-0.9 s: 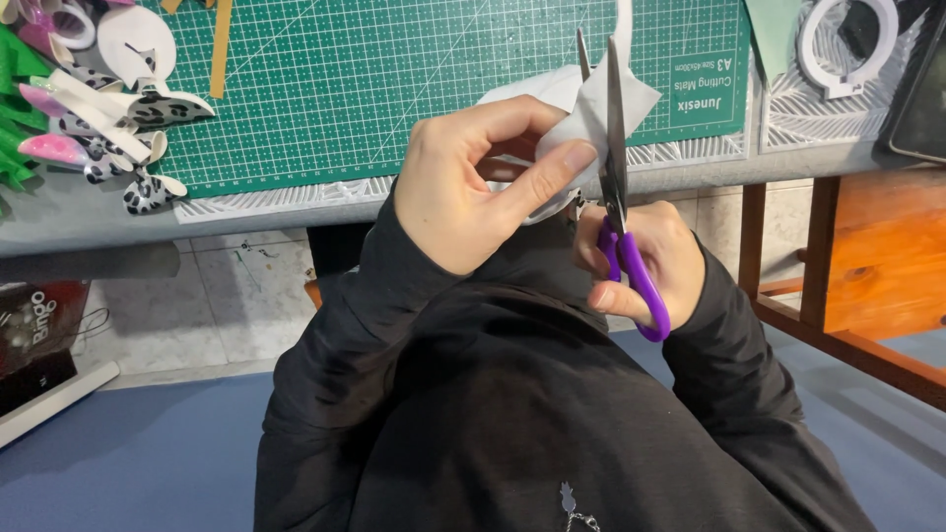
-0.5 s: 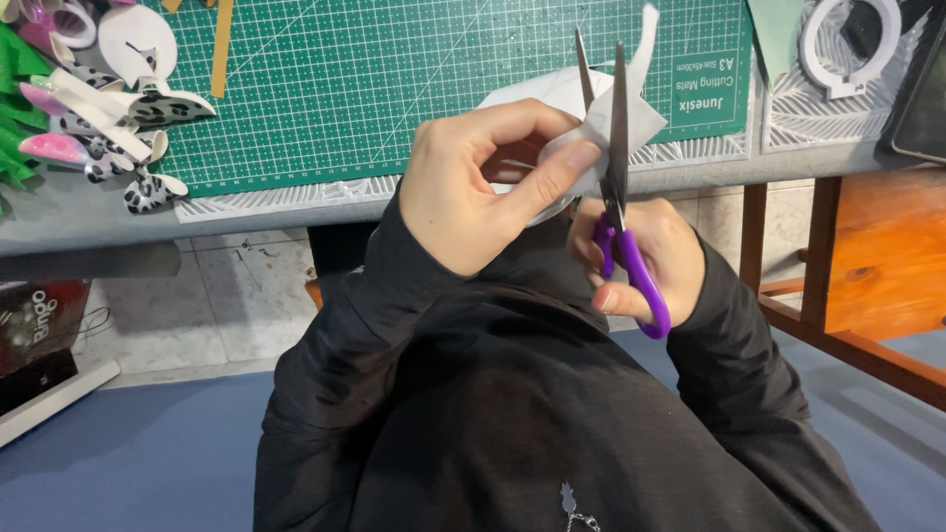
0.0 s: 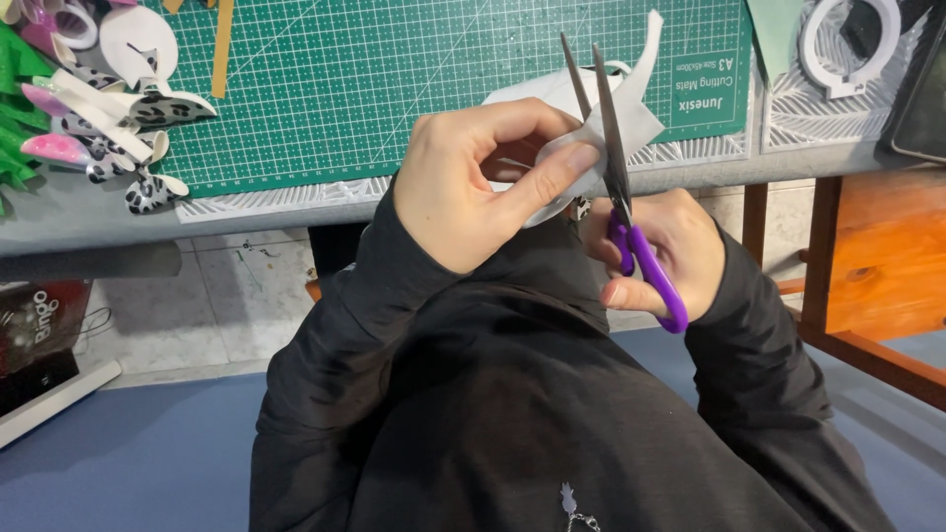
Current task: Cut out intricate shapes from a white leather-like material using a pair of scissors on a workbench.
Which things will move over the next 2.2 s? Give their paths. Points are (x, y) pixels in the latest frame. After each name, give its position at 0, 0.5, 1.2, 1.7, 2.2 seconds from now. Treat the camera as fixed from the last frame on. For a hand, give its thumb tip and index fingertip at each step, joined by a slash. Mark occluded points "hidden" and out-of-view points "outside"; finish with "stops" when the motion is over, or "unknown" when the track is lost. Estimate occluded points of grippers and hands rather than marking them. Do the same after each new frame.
white leather-like piece: (596, 145) (599, 154) (607, 153) (615, 162) (604, 162)
left hand: (588, 156)/(583, 149) (591, 171)/(585, 159) (597, 149)/(589, 139) (604, 154)/(603, 146) (595, 147)/(593, 144)
right hand: (600, 309)/(624, 267) (615, 311)/(620, 259) (615, 304)/(624, 264) (584, 296)/(572, 256) (573, 284)/(596, 266)

